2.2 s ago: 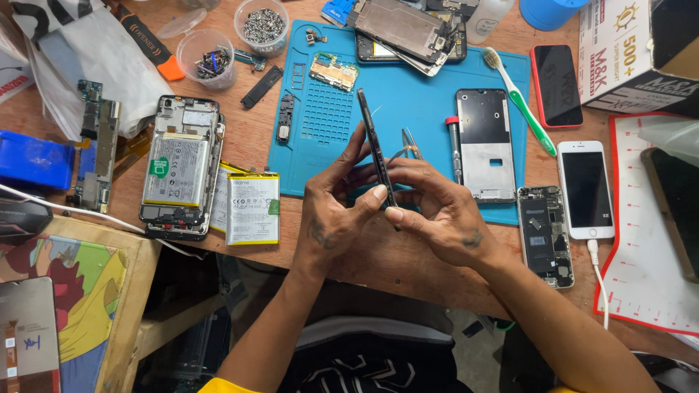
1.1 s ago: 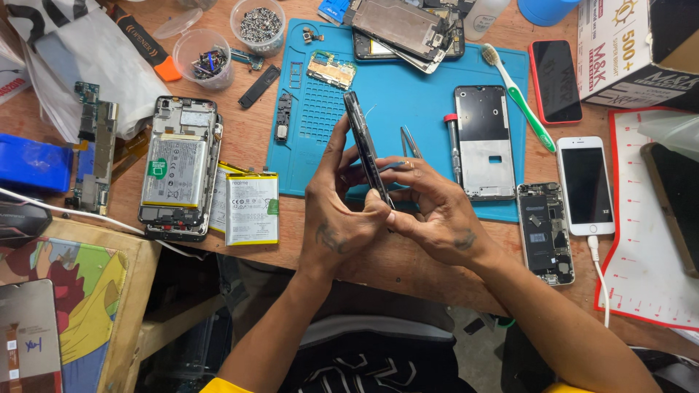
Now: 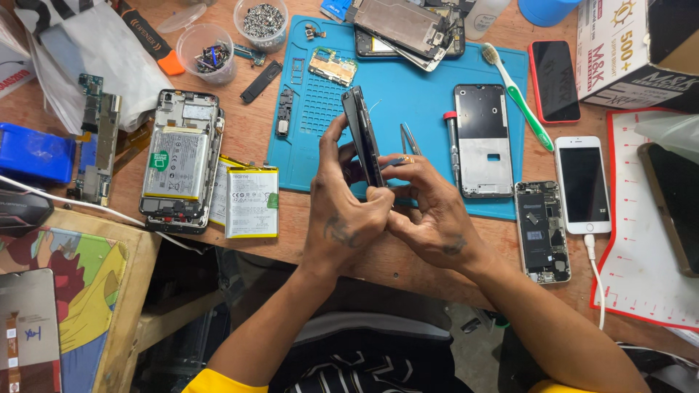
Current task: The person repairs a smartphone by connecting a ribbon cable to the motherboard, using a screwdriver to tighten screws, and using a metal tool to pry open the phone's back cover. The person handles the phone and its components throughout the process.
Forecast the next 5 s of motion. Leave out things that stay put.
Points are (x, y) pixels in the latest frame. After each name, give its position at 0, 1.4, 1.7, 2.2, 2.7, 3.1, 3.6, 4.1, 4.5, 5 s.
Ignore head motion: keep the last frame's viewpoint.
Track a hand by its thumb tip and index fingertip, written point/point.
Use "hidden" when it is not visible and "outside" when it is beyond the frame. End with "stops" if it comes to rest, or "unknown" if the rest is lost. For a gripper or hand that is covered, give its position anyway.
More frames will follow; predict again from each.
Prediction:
black and silver phone midframe: (370, 153) (364, 155) (368, 156) (422, 177) (423, 180) (418, 190) (405, 207) (394, 210) (393, 210) (417, 195)
phone display panel with ribbon cable: (362, 153) (348, 145) (351, 147) (408, 177) (406, 180) (406, 190) (395, 209) (387, 207) (386, 207) (359, 199)
left hand: (375, 190)/(344, 113) (347, 158)/(313, 73) (359, 165)/(322, 74) (407, 221)/(381, 108) (402, 223)/(386, 122) (405, 244)/(389, 131) (401, 182)/(391, 138) (386, 182)/(388, 142) (377, 178)/(385, 162) (340, 162)/(351, 149)
right hand: (382, 214)/(381, 173) (372, 225)/(372, 186) (371, 230)/(384, 163) (388, 237)/(395, 143) (393, 238)/(392, 158) (395, 246)/(396, 150) (391, 242)/(396, 155) (381, 243)/(397, 154) (377, 244)/(393, 157) (391, 242)/(412, 159)

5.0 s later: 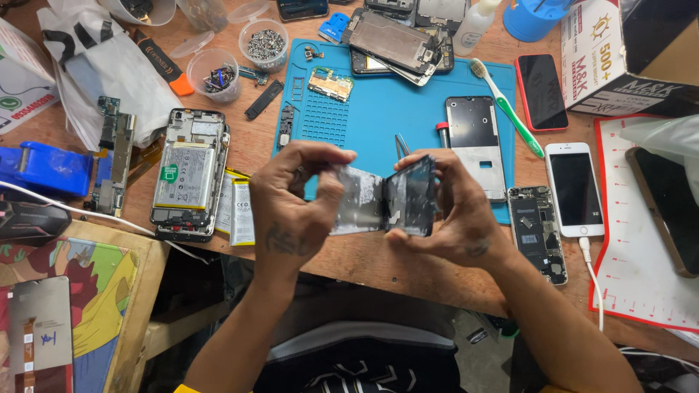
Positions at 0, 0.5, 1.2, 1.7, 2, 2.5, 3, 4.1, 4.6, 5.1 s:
black and silver phone midframe: (411, 198) (435, 180) (443, 178) (451, 172) (450, 171) (451, 173) (453, 177) (393, 180) (387, 190) (387, 190)
phone display panel with ribbon cable: (356, 201) (368, 173) (360, 174) (323, 180) (328, 179) (309, 166) (334, 167) (297, 226) (307, 269) (403, 325)
left hand: (337, 167)/(348, 154) (378, 238)/(347, 138) (387, 240)/(370, 160) (366, 237)/(339, 158) (368, 234)/(349, 159) (331, 216)/(345, 157) (318, 188)/(365, 171) (255, 260)/(319, 216) (256, 297)/(333, 259) (343, 336)/(430, 338)
right hand: (388, 243)/(406, 165) (418, 234)/(425, 145) (432, 232)/(434, 141) (444, 216)/(439, 126) (441, 213)/(439, 123) (449, 220)/(438, 122) (475, 184)/(423, 124) (410, 172)/(402, 165) (400, 268)/(397, 210) (448, 359)/(426, 327)

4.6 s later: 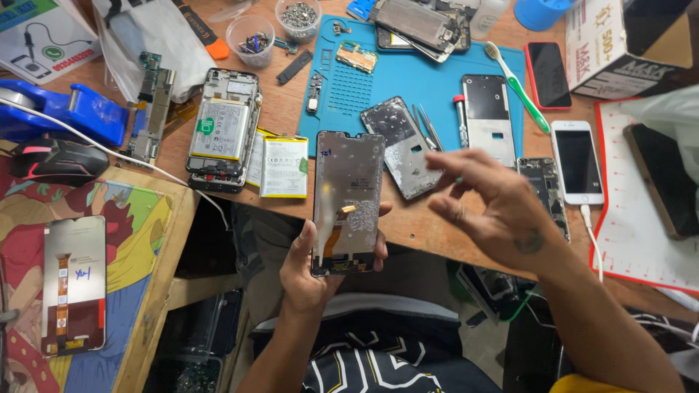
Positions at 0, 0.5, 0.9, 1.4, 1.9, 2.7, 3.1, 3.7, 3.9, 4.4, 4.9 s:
black and silver phone midframe: (403, 148) (403, 148) (403, 148) (403, 148) (403, 148) (411, 161) (387, 178) (381, 165) stops
phone display panel with ribbon cable: (347, 203) (430, 262) (585, 354) (526, 320) hidden hidden hidden hidden hidden hidden hidden
metal tweezers: (428, 130) (428, 130) (428, 130) (428, 130) (428, 130) (428, 130) (452, 153) (475, 158) (472, 152) (472, 215) (477, 238)
left hand: (302, 220)/(368, 199) (378, 264)/(452, 278) (432, 255)/(442, 234) (398, 215)/(403, 204) (402, 170)/(392, 140) (370, 120)/(366, 125) (365, 124)/(359, 129) (377, 141)/(365, 120) (394, 197)/(384, 171) (399, 219)/(387, 180) (405, 215)/(398, 172)
right hand: (434, 205)/(431, 157) (471, 291)/(450, 265) (597, 350)/(579, 338) (547, 320)/(549, 315) (492, 370)/(481, 343) (445, 168)/(447, 154) (444, 171)/(451, 150) (471, 155)/(473, 150) (474, 153)/(471, 141) (446, 198)/(449, 189) (437, 208)/(449, 199)

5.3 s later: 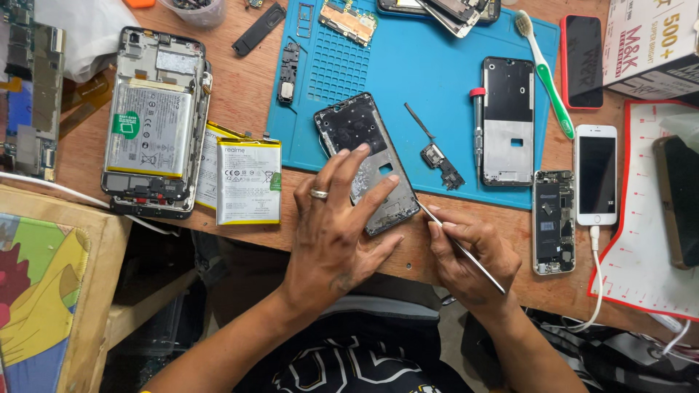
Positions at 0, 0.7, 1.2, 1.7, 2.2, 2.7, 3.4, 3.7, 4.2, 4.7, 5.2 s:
metal tweezers: (462, 248) (456, 249) (441, 254) (446, 255) (443, 255) (449, 257) (440, 239) (451, 248) (445, 232) (443, 221) (434, 209)
left hand: (401, 241)/(392, 180) (392, 234)/(392, 181) (405, 230)/(397, 180) stops
right hand: (431, 226)/(451, 227) (429, 228)/(448, 237) (422, 229)/(440, 235) (426, 226)/(441, 232) (425, 225)/(437, 230) (430, 228)/(442, 236) (426, 220)/(436, 222) (430, 225)/(442, 232) (426, 213)/(436, 218) (424, 201)/(431, 204) (418, 193)/(427, 195)

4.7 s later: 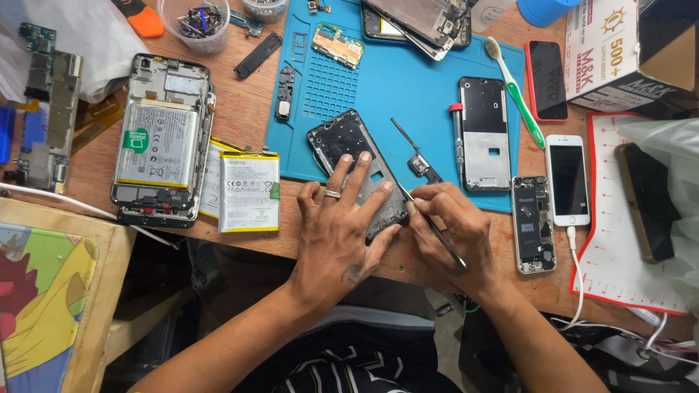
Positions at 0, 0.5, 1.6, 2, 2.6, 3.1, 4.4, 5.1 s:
metal tweezers: (431, 226) (424, 218) (430, 228) (413, 197) (423, 229) (405, 195) (418, 188) (403, 159)
right hand: (413, 204)/(419, 207) (407, 197)/(415, 198) (412, 206)/(422, 209) (394, 177)/(402, 176) (406, 207)/(415, 208) (390, 177)/(398, 179) (396, 167)/(402, 162) (381, 139)/(385, 138)

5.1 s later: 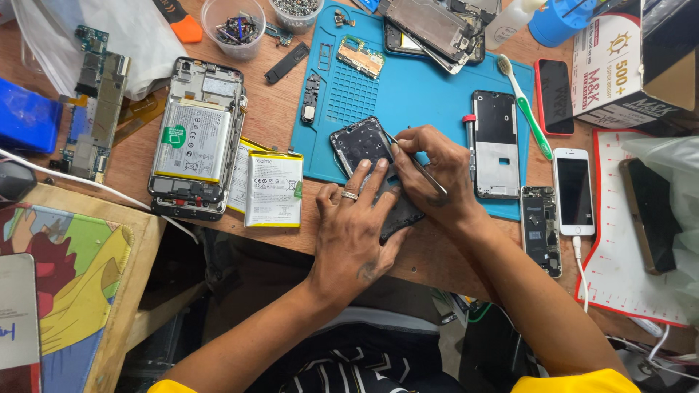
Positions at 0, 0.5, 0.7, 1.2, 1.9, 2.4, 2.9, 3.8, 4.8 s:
black and silver phone midframe: (377, 179) (377, 180) (376, 180) (374, 179) (380, 178) (380, 178) (377, 173) (390, 228) (389, 224)
metal tweezers: (416, 164) (424, 142) (426, 131) (446, 137) (464, 177) (461, 197) (440, 224) (444, 221) (455, 205)
left hand: (406, 235)/(394, 194) (408, 235)/(394, 194) (408, 236)/(395, 195) (403, 227)/(388, 185) (345, 245)/(349, 243) (263, 274)/(252, 282) (385, 232)/(354, 181) (382, 224)/(369, 205) (413, 231)/(376, 165)
right hand: (396, 145)/(400, 143) (394, 131)/(401, 133) (398, 127)/(403, 126) (414, 134)/(420, 132) (423, 189)/(422, 186) (423, 184)/(423, 167) (415, 212)/(414, 192) (418, 207)/(425, 195) (429, 196)/(430, 190)

